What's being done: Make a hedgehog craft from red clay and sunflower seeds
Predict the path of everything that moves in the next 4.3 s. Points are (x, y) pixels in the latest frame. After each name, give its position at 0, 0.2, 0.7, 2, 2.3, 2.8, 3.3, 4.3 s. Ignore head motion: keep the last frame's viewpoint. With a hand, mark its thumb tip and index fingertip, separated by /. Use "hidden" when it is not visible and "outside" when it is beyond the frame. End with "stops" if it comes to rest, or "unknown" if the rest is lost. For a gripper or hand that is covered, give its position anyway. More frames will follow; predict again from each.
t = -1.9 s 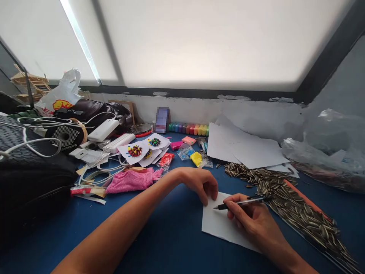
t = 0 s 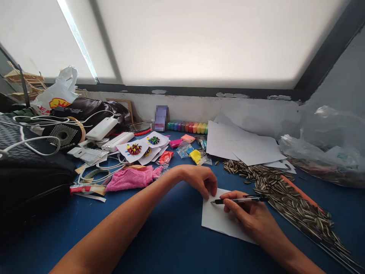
black and clear pen: (240, 200) (239, 200) (240, 201) (242, 200) (244, 200) (247, 200) stops
left hand: (208, 200)/(213, 197) (208, 200)/(213, 197) (209, 202)/(213, 197) (208, 202)/(213, 197) (209, 202)/(213, 197) (209, 202)/(213, 197) (208, 202)/(214, 197) (209, 208)/(214, 196)
right hand: (223, 198)/(220, 202) (224, 198)/(219, 199) (224, 198)/(220, 201) (225, 198)/(224, 206) (227, 198)/(228, 211) (229, 196)/(235, 217) (230, 195)/(235, 215) (232, 198)/(229, 207)

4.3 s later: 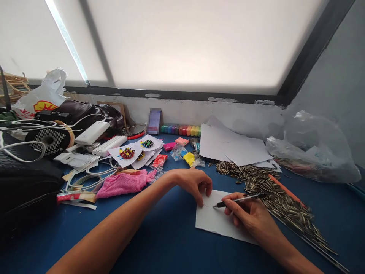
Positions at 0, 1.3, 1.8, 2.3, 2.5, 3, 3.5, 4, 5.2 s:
black and clear pen: (239, 200) (242, 199) (244, 199) (247, 199) (248, 199) (255, 198) (263, 200) (265, 200) (249, 212)
right hand: (224, 197)/(222, 206) (225, 195)/(224, 206) (227, 194)/(226, 203) (230, 194)/(230, 204) (231, 193)/(232, 205) (236, 194)/(237, 207) (243, 197)/(247, 209) (247, 202)/(257, 214) (229, 209)/(225, 210)

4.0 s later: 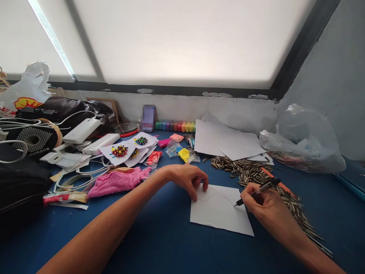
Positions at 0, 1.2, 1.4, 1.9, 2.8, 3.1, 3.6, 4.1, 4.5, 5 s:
black and clear pen: (257, 192) (241, 204) (230, 208) (227, 207) (235, 203) (241, 200) (250, 196) (255, 195) stops
right hand: (240, 195)/(249, 205) (223, 202)/(219, 203) (214, 206)/(207, 202) (211, 204)/(204, 200) (219, 200)/(218, 213) (226, 200)/(229, 216) (237, 199)/(239, 211) (243, 195)/(245, 207) (245, 195)/(247, 207) (239, 191)/(237, 207)

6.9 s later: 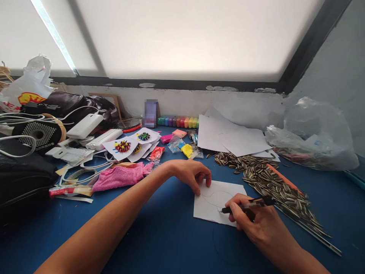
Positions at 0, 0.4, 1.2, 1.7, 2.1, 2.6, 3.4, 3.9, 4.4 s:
black and clear pen: (247, 205) (247, 204) (258, 199) (254, 200) (253, 201) (254, 200) (255, 198) (267, 197) (258, 198)
left hand: (199, 196)/(207, 188) (199, 196)/(207, 188) (199, 197)/(207, 187) (199, 197)/(207, 187) (199, 196)/(207, 187) (199, 196)/(207, 188) (200, 196)/(207, 187) (200, 191)/(207, 187) (202, 185)/(206, 181)
right hand: (229, 202)/(230, 218) (229, 201)/(230, 217) (240, 198)/(244, 218) (238, 200)/(241, 218) (237, 201)/(245, 219) (237, 200)/(246, 218) (239, 197)/(246, 217) (251, 187)/(241, 179) unknown

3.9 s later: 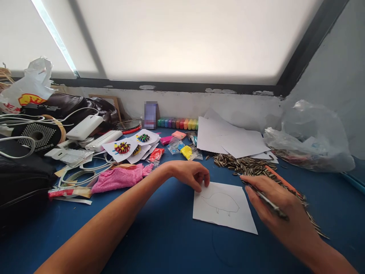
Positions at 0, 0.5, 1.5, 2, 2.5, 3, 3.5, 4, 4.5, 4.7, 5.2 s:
black and clear pen: (265, 199) (257, 199) (240, 201) (239, 201) (240, 203) (245, 205) (258, 197) (245, 202) (242, 201) (242, 202) (245, 199)
left hand: (199, 193)/(206, 188) (201, 187)/(205, 183) (207, 189)/(206, 181) (206, 187)/(205, 185) (206, 187)/(206, 185) (206, 187)/(205, 185) (203, 188)/(205, 186) (204, 189)/(205, 186) (207, 189)/(205, 186) stops

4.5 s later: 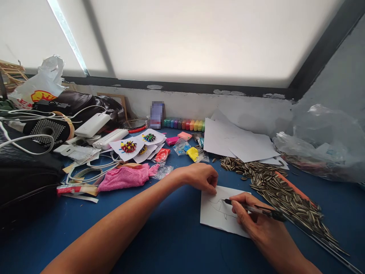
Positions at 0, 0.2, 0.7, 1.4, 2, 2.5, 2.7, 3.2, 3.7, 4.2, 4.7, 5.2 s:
black and clear pen: (254, 209) (253, 210) (257, 207) (255, 208) (257, 209) (258, 207) (257, 207) (257, 208) (259, 207) (260, 207) (268, 205) (262, 206)
right hand: (233, 202)/(229, 209) (232, 203)/(229, 211) (236, 200)/(234, 208) (235, 201)/(233, 210) (236, 201)/(234, 211) (237, 200)/(234, 208) (237, 200)/(234, 208) (236, 200)/(235, 210) (238, 201)/(236, 207) (238, 201)/(237, 209) (243, 197)/(244, 207) (240, 198)/(239, 206)

